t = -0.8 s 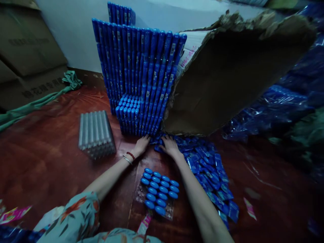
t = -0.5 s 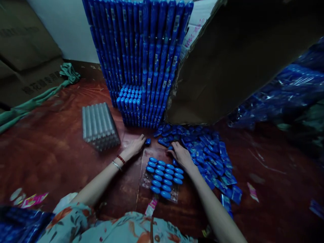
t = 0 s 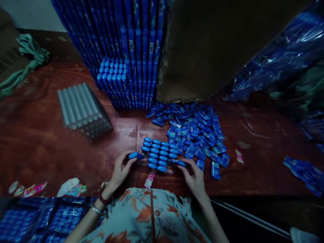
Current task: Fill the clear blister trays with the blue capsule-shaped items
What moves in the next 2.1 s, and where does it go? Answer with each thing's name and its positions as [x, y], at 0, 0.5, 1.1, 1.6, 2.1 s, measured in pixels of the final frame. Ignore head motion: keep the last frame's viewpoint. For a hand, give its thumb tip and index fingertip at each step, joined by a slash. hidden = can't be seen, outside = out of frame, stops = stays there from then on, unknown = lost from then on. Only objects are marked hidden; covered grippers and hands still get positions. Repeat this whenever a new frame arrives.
blue capsule-shaped item: [136, 156] [144, 155] stops
blue capsule-shaped item: [179, 163] [173, 156] [172, 160] stops
blue capsule-shaped item: hidden hidden hidden [182, 148] [185, 169]
left hand: [133, 157]/[133, 153] [138, 158]/[145, 153] [141, 158]/[148, 156] [140, 134]/[143, 133] [144, 119]/[145, 119]
right hand: [182, 166]/[181, 162] [175, 164]/[168, 163] [179, 162]/[175, 155] [181, 146]/[181, 145] [189, 169]/[187, 164]

